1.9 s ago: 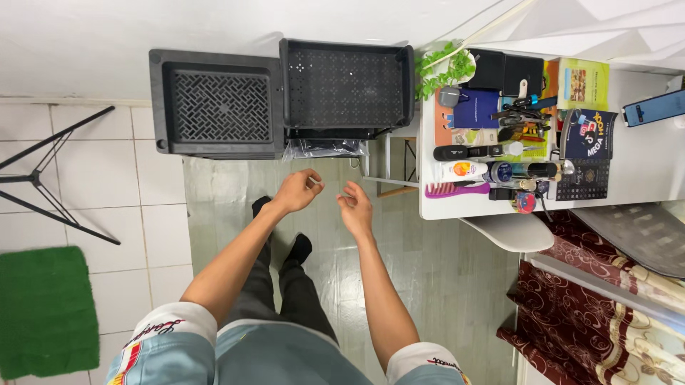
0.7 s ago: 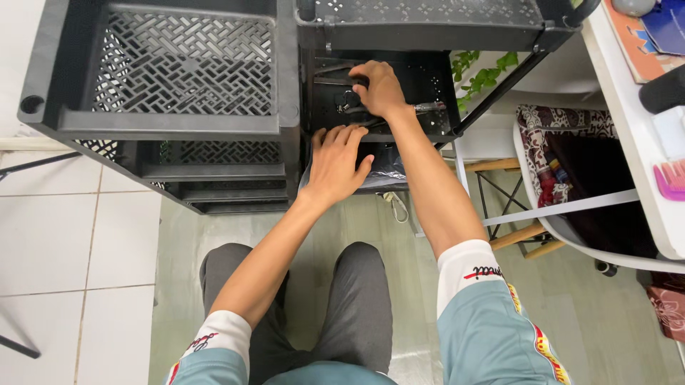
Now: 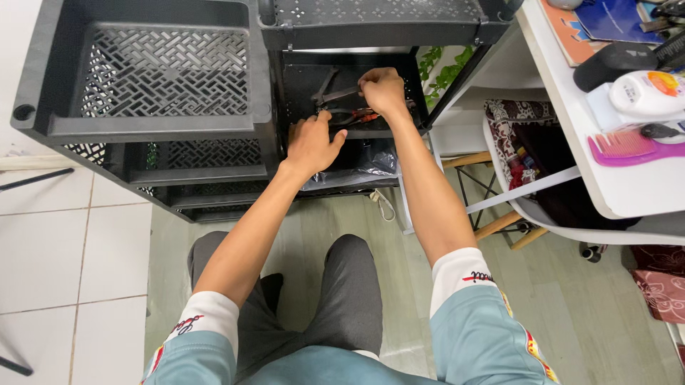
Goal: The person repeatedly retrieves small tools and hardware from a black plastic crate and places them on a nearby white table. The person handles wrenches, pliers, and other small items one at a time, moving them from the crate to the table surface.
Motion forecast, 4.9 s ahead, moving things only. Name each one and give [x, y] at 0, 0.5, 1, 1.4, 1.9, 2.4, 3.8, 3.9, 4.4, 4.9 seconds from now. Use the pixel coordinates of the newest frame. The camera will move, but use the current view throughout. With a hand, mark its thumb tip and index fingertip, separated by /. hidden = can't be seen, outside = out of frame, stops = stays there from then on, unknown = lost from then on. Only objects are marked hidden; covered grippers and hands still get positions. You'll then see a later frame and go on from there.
larger dark metal wrench: [341, 94] [366, 124] [371, 158] [359, 247] outside hidden outside outside outside outside
left hand: [343, 134]/[327, 119] [350, 135]/[335, 106] [351, 167]/[345, 149] [339, 244]/[334, 214] outside/[486, 306] unknown
right hand: [365, 81]/[360, 81] [397, 127]/[393, 123] [404, 165]/[400, 161] [421, 264]/[411, 260] outside/[565, 376] unknown

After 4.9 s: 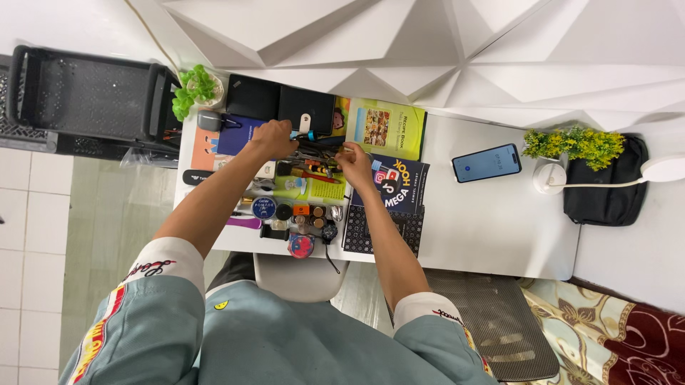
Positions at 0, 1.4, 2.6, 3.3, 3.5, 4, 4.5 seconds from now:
smaller dark metal wrench: hidden hidden hidden hidden hidden [174, 123] [186, 115]
left hand: [296, 144]/[286, 133] [86, 261]/[81, 249] [73, 166]/[80, 156] [112, 160]/[113, 138] [147, 161]/[147, 142] [177, 149]/[169, 137] [176, 145]/[169, 137]
right hand: [337, 156]/[343, 143] [126, 246]/[140, 220] [102, 178]/[117, 168] [141, 165]/[149, 156] [165, 160]/[170, 153] [186, 124]/[189, 118] [191, 113]/[192, 115]

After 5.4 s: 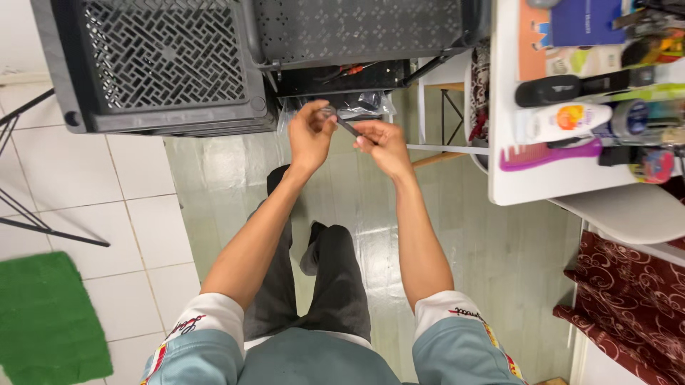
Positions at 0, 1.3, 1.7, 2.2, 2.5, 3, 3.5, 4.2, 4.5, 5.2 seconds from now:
smaller dark metal wrench: [345, 124] [554, 277] outside outside outside outside outside outside hidden hidden
left hand: [333, 117]/[327, 102] [537, 284]/[522, 261] outside outside outside outside outside outside outside outside
right hand: [358, 139]/[354, 127] [597, 313]/[581, 293] outside outside outside outside outside outside outside outside

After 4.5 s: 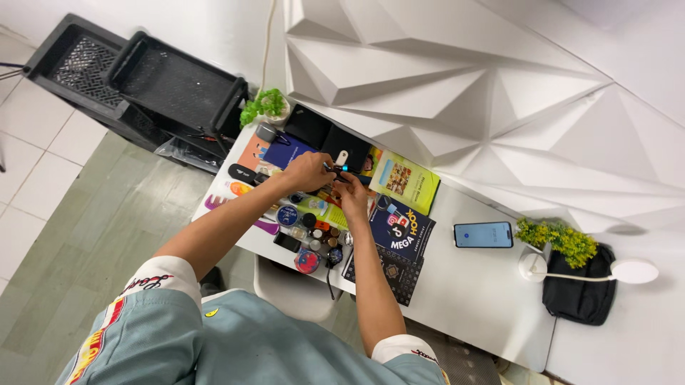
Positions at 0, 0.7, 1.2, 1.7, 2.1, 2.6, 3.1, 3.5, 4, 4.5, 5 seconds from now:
black-handled pliers with red accents: hidden hidden hidden hidden hidden hidden [228, 142] [228, 142] [224, 136] [216, 130] [209, 128]
left hand: [333, 176]/[329, 167] [134, 196]/[135, 187] [73, 187]/[79, 181] [95, 135]/[102, 131] [118, 131]/[127, 129] [152, 141]/[159, 138] [199, 147]/[202, 135] [211, 143]/[213, 133] [211, 134]/[212, 129] [200, 130]/[204, 120] [210, 133]/[210, 140]
right hand: [337, 181]/[340, 173] [180, 191]/[190, 176] [125, 179]/[138, 167] [136, 148]/[148, 139] [123, 142]/[138, 139] [162, 157]/[173, 154] [210, 149]/[216, 145] [243, 150]/[245, 142] [234, 137]/[233, 132] [220, 133]/[221, 130] [206, 133]/[205, 129]

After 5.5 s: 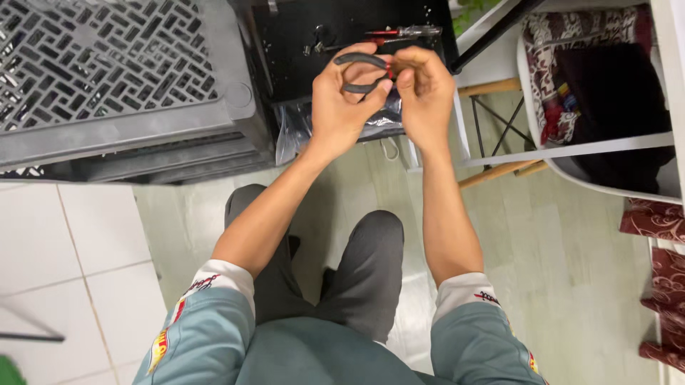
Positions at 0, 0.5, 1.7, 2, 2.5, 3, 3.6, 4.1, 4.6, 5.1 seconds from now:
black-handled pliers with red accents: [372, 72] [388, 177] hidden hidden hidden hidden outside outside hidden hidden
left hand: [385, 92]/[373, 54] [413, 213]/[411, 151] unknown
right hand: [398, 68]/[398, 57] [436, 184]/[420, 181] unknown

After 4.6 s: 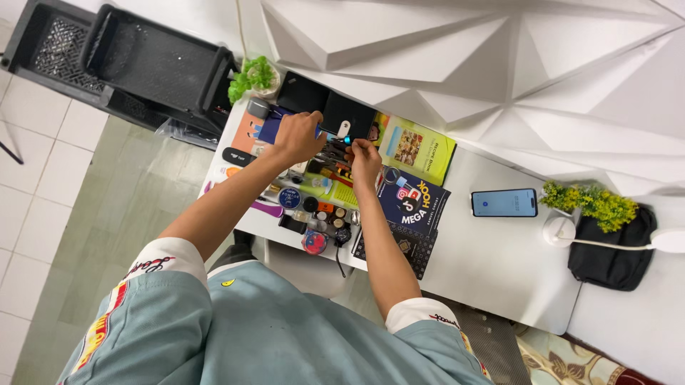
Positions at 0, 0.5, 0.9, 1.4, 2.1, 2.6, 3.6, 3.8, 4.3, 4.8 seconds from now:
small red-handled screwdriver: hidden hidden hidden hidden hidden hidden [227, 113] [226, 113] [211, 109] [201, 130]
left hand: [324, 134]/[319, 120] [208, 158]/[203, 144] [112, 176]/[106, 166] [78, 162]/[73, 150] [105, 123]/[110, 116] [131, 140]/[136, 119] [212, 131]/[209, 122] [212, 127]/[209, 120] [197, 113]/[197, 103] [195, 123]/[197, 126]
right hand: [355, 143]/[353, 140] [246, 149]/[244, 149] [177, 160]/[176, 158] [151, 142]/[150, 143] [142, 125]/[147, 123] [159, 132]/[165, 128] [231, 119]/[231, 115] [230, 118]/[230, 115] [213, 115]/[213, 112] [206, 138]/[209, 135]

